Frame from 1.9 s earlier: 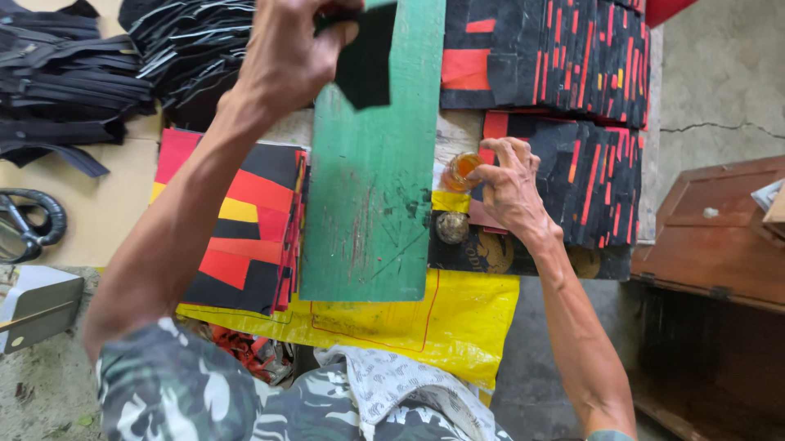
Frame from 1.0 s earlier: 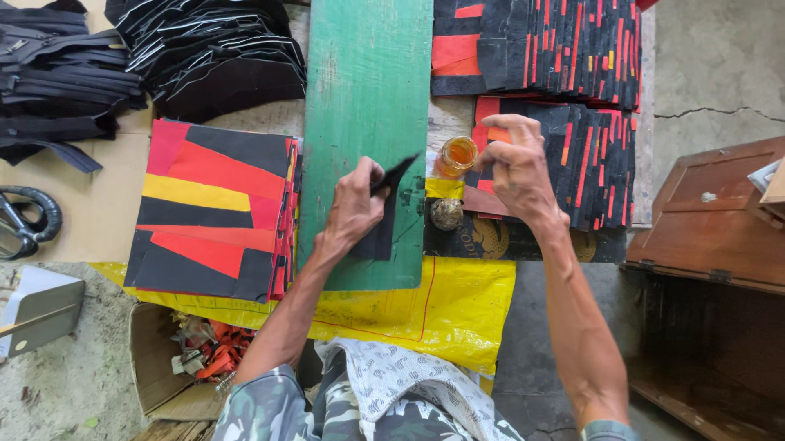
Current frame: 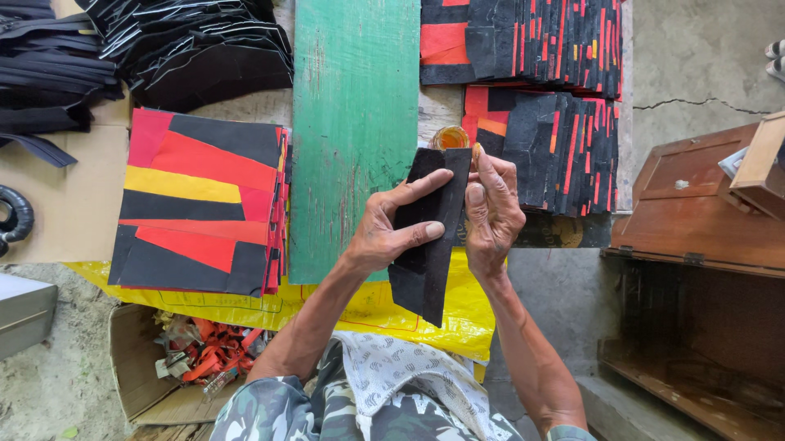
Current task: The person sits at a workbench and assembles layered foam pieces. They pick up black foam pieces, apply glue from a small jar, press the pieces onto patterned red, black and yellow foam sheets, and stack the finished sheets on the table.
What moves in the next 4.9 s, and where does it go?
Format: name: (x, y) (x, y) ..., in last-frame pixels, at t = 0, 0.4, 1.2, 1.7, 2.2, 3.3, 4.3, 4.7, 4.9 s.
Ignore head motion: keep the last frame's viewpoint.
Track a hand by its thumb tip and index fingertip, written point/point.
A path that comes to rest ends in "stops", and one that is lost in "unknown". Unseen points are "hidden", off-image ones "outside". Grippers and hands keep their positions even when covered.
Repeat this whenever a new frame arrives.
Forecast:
black foam piece: (427, 235) (423, 230) (421, 215) (422, 224) (423, 242) (415, 194) (405, 168) (411, 153) (419, 154)
left hand: (441, 233)/(445, 176) (437, 227)/(438, 168) (434, 209)/(428, 150) (435, 215)/(434, 153) (435, 235)/(444, 174) (422, 201)/(410, 129) (415, 205)/(416, 160) (428, 205)/(422, 146) (435, 208)/(431, 146)
right hand: (471, 186)/(479, 150) (458, 208)/(465, 174) (449, 228)/(451, 196) (470, 225)/(465, 172) (481, 203)/(481, 151) (490, 211)/(475, 198) (456, 167)/(452, 157) (455, 185)/(461, 155) (455, 186)/(458, 153)

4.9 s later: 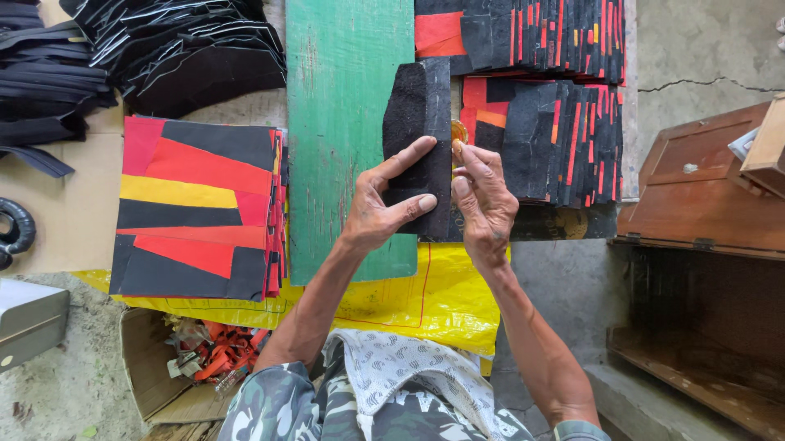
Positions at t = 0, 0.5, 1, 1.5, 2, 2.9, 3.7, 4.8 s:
black foam piece: (418, 149) (419, 144) (410, 132) (403, 132) (423, 137) outside outside outside
left hand: (436, 204)/(430, 141) (437, 199)/(429, 136) (435, 190)/(417, 120) (430, 181)/(408, 115) (441, 190)/(427, 122) (508, 36)/outside outside outside
right hand: (456, 180)/(458, 147) (460, 195)/(459, 163) (453, 217)/(450, 185) (460, 226)/(455, 196) (477, 210)/(461, 165) unknown

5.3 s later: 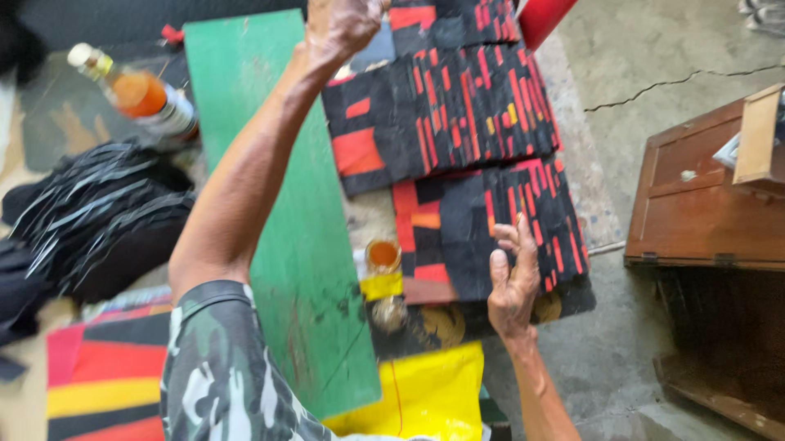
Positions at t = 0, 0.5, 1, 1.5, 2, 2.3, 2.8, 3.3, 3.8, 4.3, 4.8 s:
round glue-crusted lump: (390, 314) (390, 314) (405, 320) (385, 342) (379, 330) (368, 323) (383, 303) (378, 302) (377, 308) (376, 305) (369, 296)
right hand: (499, 251)/(520, 215) (389, 353)/(403, 322) (388, 374)/(396, 338) (374, 412)/(363, 366) (383, 374)/(378, 357) (376, 371)/(374, 366) (364, 391)/(352, 388) (376, 383)/(365, 347) (372, 384)/(380, 366) (389, 381)/(374, 359) (407, 378)/(362, 373)

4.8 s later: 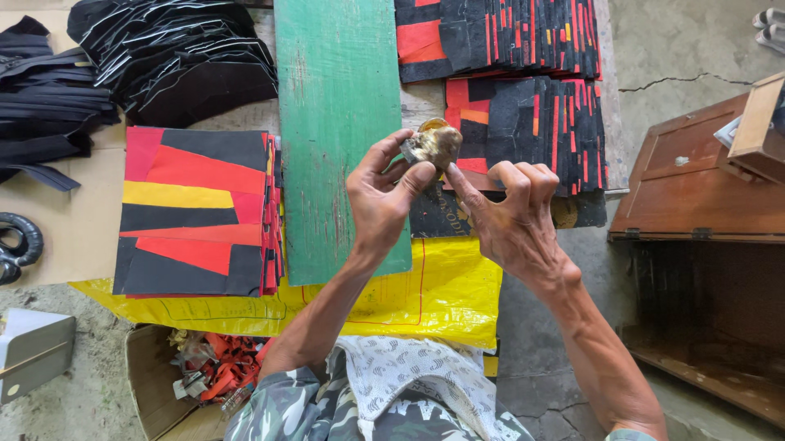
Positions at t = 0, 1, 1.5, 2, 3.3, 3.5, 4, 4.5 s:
round glue-crusted lump: (433, 148) (432, 165) (417, 157) (421, 153) (404, 153) (419, 171) (435, 172) (427, 178)
left hand: (426, 166)/(409, 131) (429, 188)/(424, 148) (419, 187)/(406, 144) (428, 183)/(404, 136) (366, 141)/(407, 139) (388, 146)/(426, 152) (401, 152)/(438, 152) (397, 151)/(440, 161)
right hand: (473, 198)/(446, 173) (496, 208)/(445, 180) (481, 219)/(435, 187) (444, 249)/(443, 171) (456, 199)/(461, 170) (477, 195)/(455, 170) (481, 201)/(453, 169) (480, 204)/(453, 168)

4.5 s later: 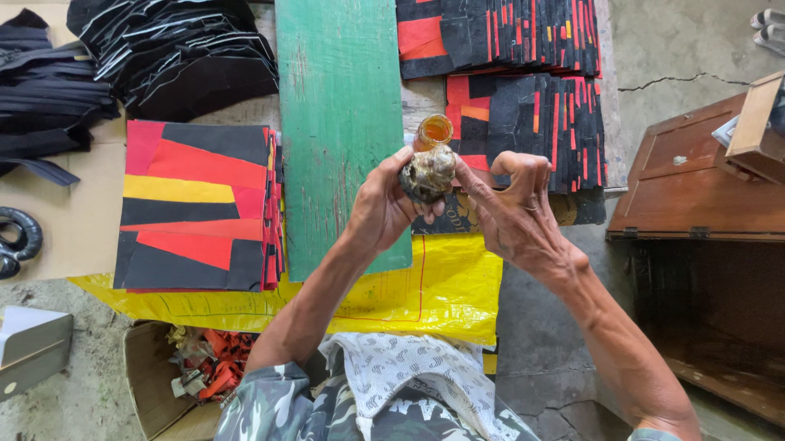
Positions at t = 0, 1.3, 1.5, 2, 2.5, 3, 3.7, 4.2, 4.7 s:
round glue-crusted lump: (428, 174) (445, 197) (428, 198) (430, 192) stops
red, black and yellow patterned sheet: (194, 203) (194, 203) (194, 203) (194, 203) (196, 199) (141, 186) (396, 177) (364, 189) (354, 183)
stack of patterned foam sheets: (200, 208) (200, 208) (200, 208) (200, 208) (200, 208) (200, 208) (200, 208) (200, 208) (188, 194)
left hand: (398, 147)/(441, 157) (437, 216)/(431, 191) (427, 214)/(419, 178) (297, 199)/(301, 184) (239, 164)/(238, 113) (93, 172)/(82, 150) (325, 180)/(362, 165) (348, 211)/(344, 175) (336, 202)/(331, 170)
right hand: (481, 200)/(454, 164) (494, 199)/(508, 151) (483, 206)/(497, 158) (461, 193)/(462, 161) (437, 198)/(442, 157) (419, 206)/(430, 156) (435, 161)/(483, 108) (466, 143)/(437, 130) (465, 140)/(445, 138)

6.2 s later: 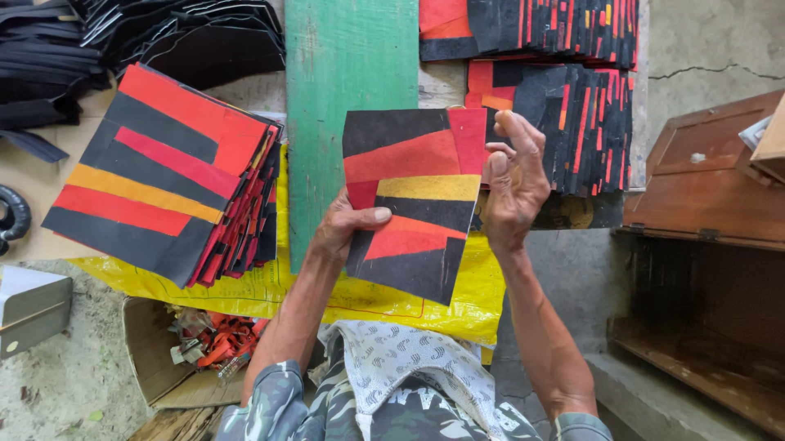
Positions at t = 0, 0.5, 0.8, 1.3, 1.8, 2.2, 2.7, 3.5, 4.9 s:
red, black and yellow patterned sheet: (412, 198) (418, 214) (414, 207) (413, 207) (413, 205) (409, 189) (407, 176) (414, 207) (399, 157)
left hand: (384, 214)/(390, 175) (388, 225)/(396, 185) (386, 219)/(392, 183) (385, 219)/(391, 182) (383, 218)/(389, 184) (384, 209)/(388, 176) (384, 200)/(386, 166) (388, 219)/(396, 184) (381, 192)/(384, 151)
right hand: (496, 152)/(502, 120) (501, 167)/(506, 130) (494, 177)/(498, 140) (496, 187)/(494, 153) (491, 177)/(493, 141) (479, 199)/(483, 162) (486, 203)/(487, 157) (504, 188)/(498, 132) (474, 185)/(477, 149)

